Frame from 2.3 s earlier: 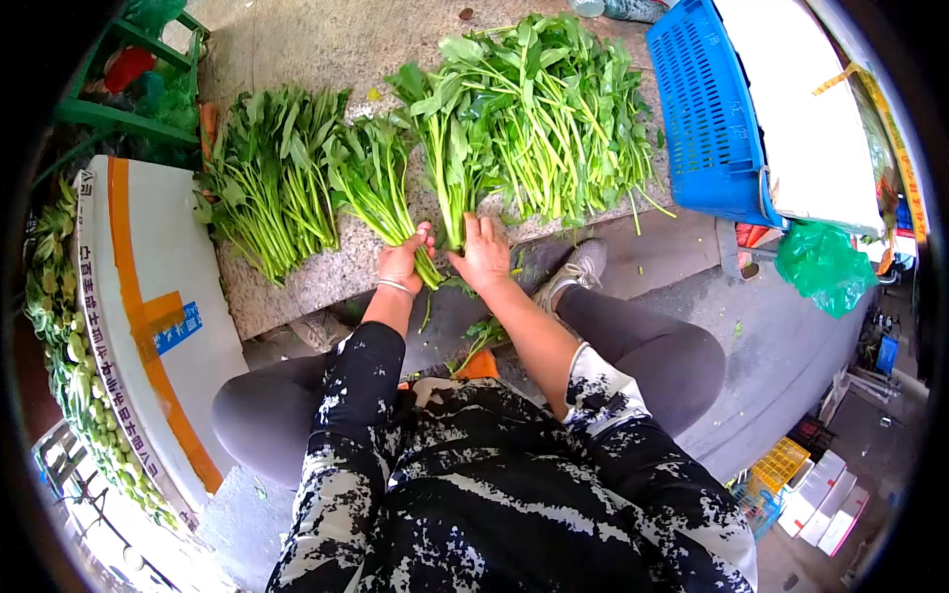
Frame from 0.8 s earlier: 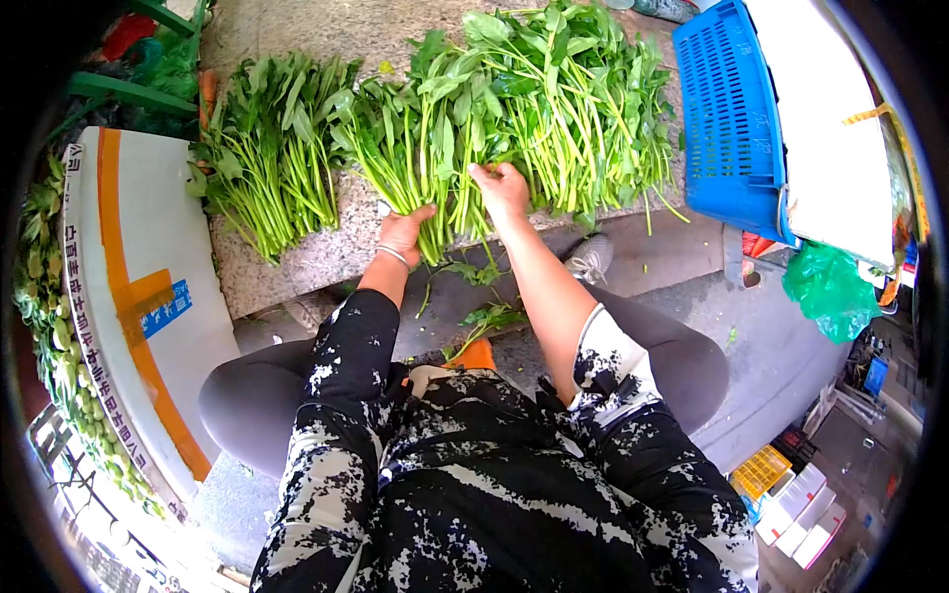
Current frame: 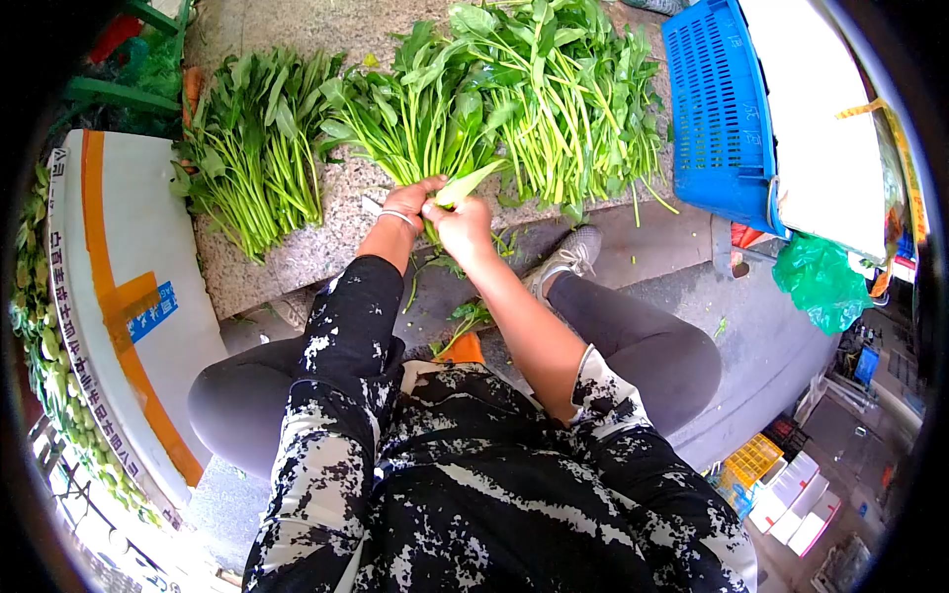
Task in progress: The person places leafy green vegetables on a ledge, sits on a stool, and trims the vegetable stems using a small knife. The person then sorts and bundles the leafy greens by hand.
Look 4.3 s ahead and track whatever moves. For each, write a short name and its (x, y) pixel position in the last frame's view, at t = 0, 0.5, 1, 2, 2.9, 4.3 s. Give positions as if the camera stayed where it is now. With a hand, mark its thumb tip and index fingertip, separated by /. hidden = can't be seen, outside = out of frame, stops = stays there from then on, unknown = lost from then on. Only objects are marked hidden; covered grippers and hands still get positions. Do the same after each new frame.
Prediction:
bunch of leafy green stalks: (403, 136) (403, 142) (395, 142) (397, 142) (382, 154) (371, 181)
left hand: (445, 177)/(446, 178) (439, 177)/(439, 176) (429, 178)/(435, 179) (433, 192)/(440, 190) (404, 202)/(418, 185) (402, 242)/(412, 223)
right hand: (426, 204)/(430, 201) (461, 289)/(468, 277) (432, 165)/(443, 164) (431, 248)/(442, 248) (479, 223)/(486, 228) (463, 203)/(483, 220)

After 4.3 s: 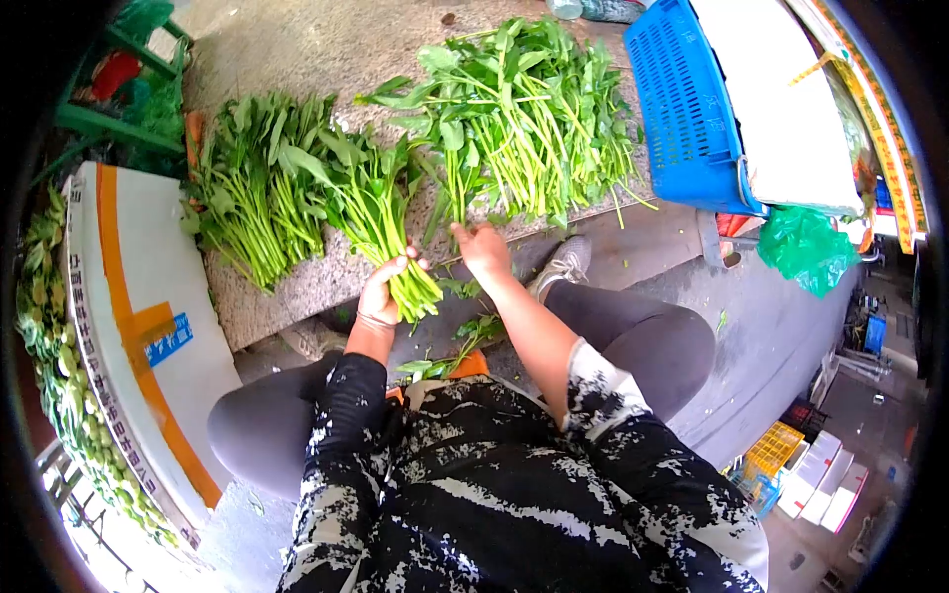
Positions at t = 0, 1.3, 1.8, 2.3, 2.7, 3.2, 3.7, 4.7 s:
bunch of leafy green stalks: (371, 208) (382, 201) (389, 195) (451, 165) (376, 136) (277, 160) (319, 189) (325, 274)
small knife with green handle: (369, 234) (369, 234) (369, 234) (369, 234) (369, 234) (391, 248) (471, 263) (468, 308)
left hand: (403, 260)/(410, 243) (416, 247)/(429, 231) (432, 263)/(436, 242) (429, 230)/(418, 210) (427, 204)/(421, 183) (329, 156)/(323, 138) (401, 143)/(413, 137) (420, 247)/(417, 239)
right hand: (455, 222)/(475, 238) (433, 235)/(438, 235) (431, 212)/(454, 221) (431, 241)/(434, 226) (380, 215)/(405, 176) (394, 263)/(405, 247) (461, 268)/(475, 246) (449, 322)/(447, 327)

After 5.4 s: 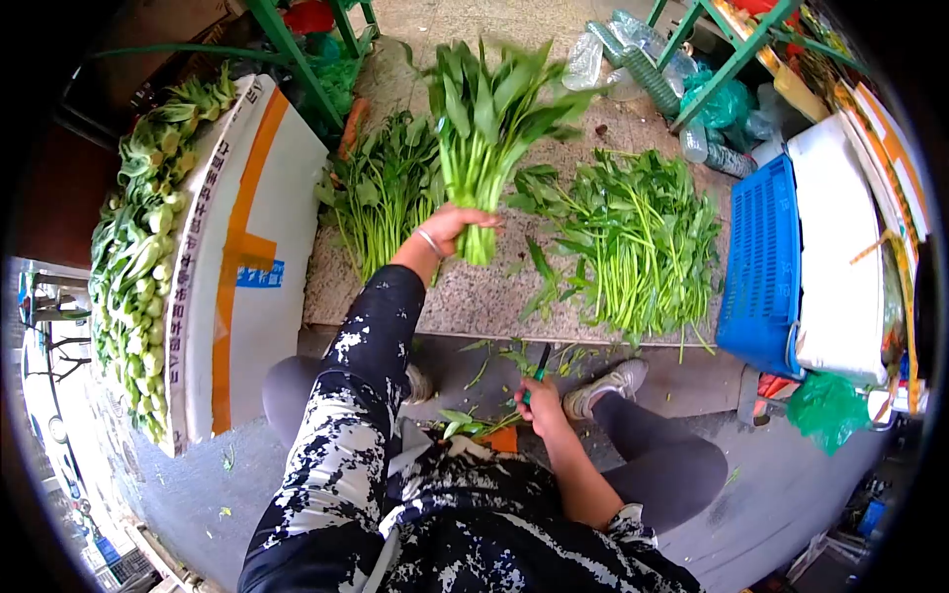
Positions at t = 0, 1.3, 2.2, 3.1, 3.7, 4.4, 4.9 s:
bunch of leafy green stalks: (479, 145) (479, 211) stops
bunch of leafy green stalks: hidden (562, 231) (550, 239) (559, 250) (545, 236) (561, 257) (555, 267)
small knife with green handle: (537, 374) (564, 313) stops
left hand: (492, 220)/(499, 208) (570, 266)/(578, 276) (542, 268)/(553, 277) (564, 291)/(565, 293) (558, 284)/(558, 285) (574, 299)/(576, 298) (569, 315)/(562, 311)
right hand: (528, 380)/(524, 383) (581, 293)/(578, 293) (640, 274)/(648, 276) (582, 269)/(575, 283) (671, 291)/(675, 289) (610, 298)/(610, 298) (596, 289)/(602, 265)

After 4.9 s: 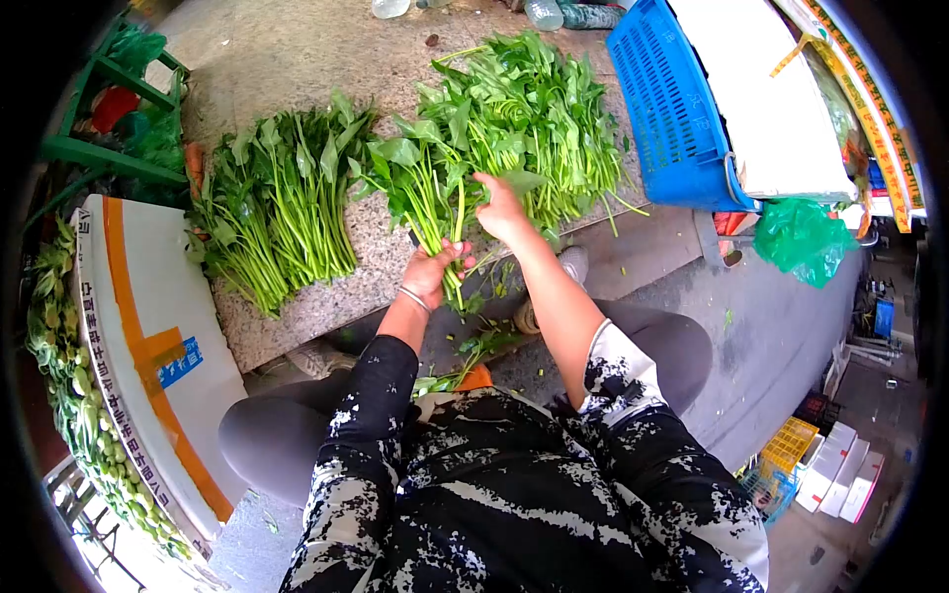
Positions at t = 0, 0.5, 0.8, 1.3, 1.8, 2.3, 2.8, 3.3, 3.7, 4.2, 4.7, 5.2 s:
bunch of leafy green stalks: (421, 205) (402, 221) (387, 218) (332, 203) (291, 197) (279, 186) (385, 222) (381, 152) (404, 177) (399, 184) (397, 186) (392, 187)
left hand: (459, 245)/(449, 245) (407, 271)/(407, 265) (383, 270)/(386, 264) (352, 227)/(361, 225) (318, 225)/(319, 214) (308, 214)/(304, 206) (402, 267)/(394, 252) (423, 214)/(407, 203) (443, 220)/(446, 219) (429, 228)/(438, 229) (428, 219)/(437, 220) (434, 221)/(439, 220)
right hand: (480, 204)/(476, 176) (475, 261)/(474, 241) (444, 224)/(443, 220) (479, 270)/(482, 266) (445, 239)/(453, 238) (440, 216)/(435, 208) (419, 261)/(415, 243) (502, 205)/(518, 191) (431, 257)/(445, 254) (443, 207)/(440, 222) (470, 259)/(467, 266) (491, 278)/(487, 284)

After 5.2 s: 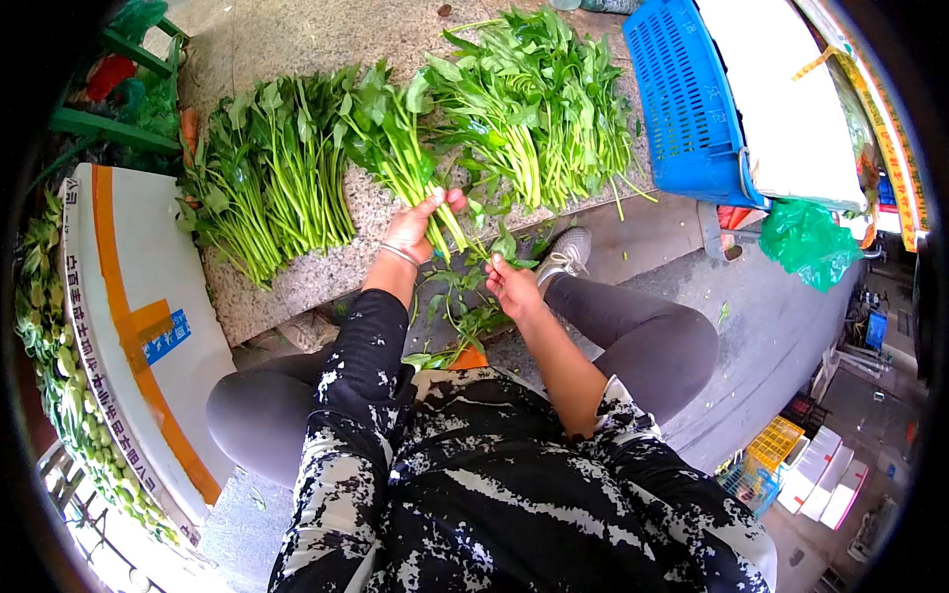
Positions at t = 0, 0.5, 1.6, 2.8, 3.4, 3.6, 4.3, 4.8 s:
bunch of leafy green stalks: (397, 154) (393, 149) (396, 155) (400, 172) stops
left hand: (441, 191)/(445, 191) (437, 197)/(433, 200) (447, 191)/(445, 190) (431, 215)/(437, 214) (429, 205)/(433, 211) (424, 205)/(423, 211) (446, 216)/(442, 216) (423, 216)/(424, 215)
right hand: (495, 255)/(490, 260) (517, 239)/(511, 238) (516, 176)/(531, 174) (437, 189)/(438, 195) (474, 293)/(486, 281) (469, 201)/(488, 192) (461, 232)/(460, 232) (427, 191)/(437, 196)

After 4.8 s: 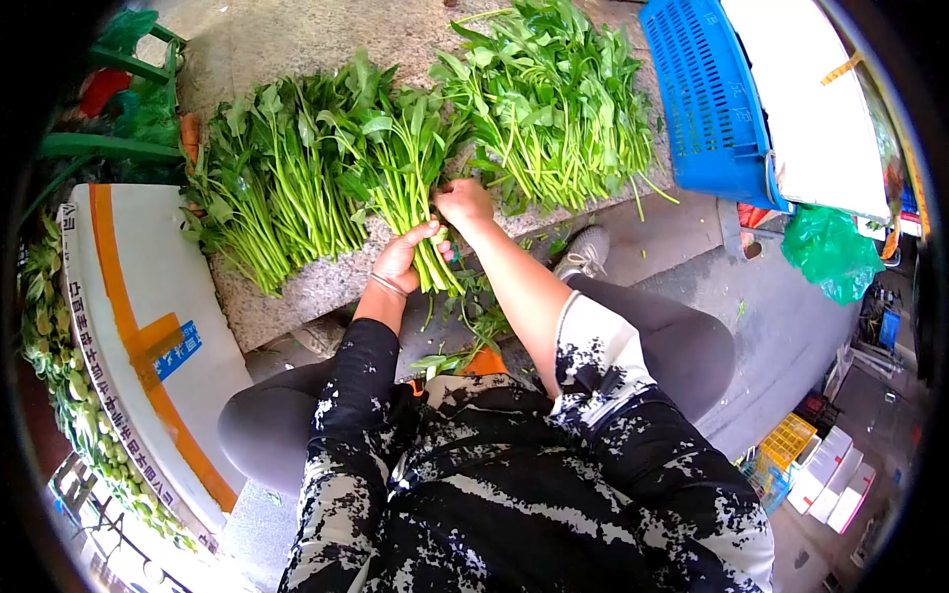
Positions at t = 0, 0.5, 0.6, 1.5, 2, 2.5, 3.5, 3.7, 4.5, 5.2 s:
bunch of leafy green stalks: (403, 178) (399, 176) (406, 179) (414, 174) (390, 176) (422, 177) (408, 185) (409, 186) (386, 189) (409, 199)
left hand: (434, 224)/(435, 221) (439, 226)/(441, 222) (445, 226)/(445, 220) (456, 218)/(459, 217) (426, 213)/(428, 212) (460, 219)/(461, 210) (444, 223)/(454, 217) (442, 231)/(453, 224) (409, 236)/(423, 232) (447, 242)/(454, 230)
right hand: (439, 194)/(449, 198) (454, 228)/(463, 227) (444, 239)/(450, 235) (452, 246)/(454, 238) (530, 175)/(542, 172) (464, 238)/(465, 232) (449, 216)/(451, 215) (491, 179)/(492, 173) (496, 101)/(497, 103) (445, 187)/(457, 181)

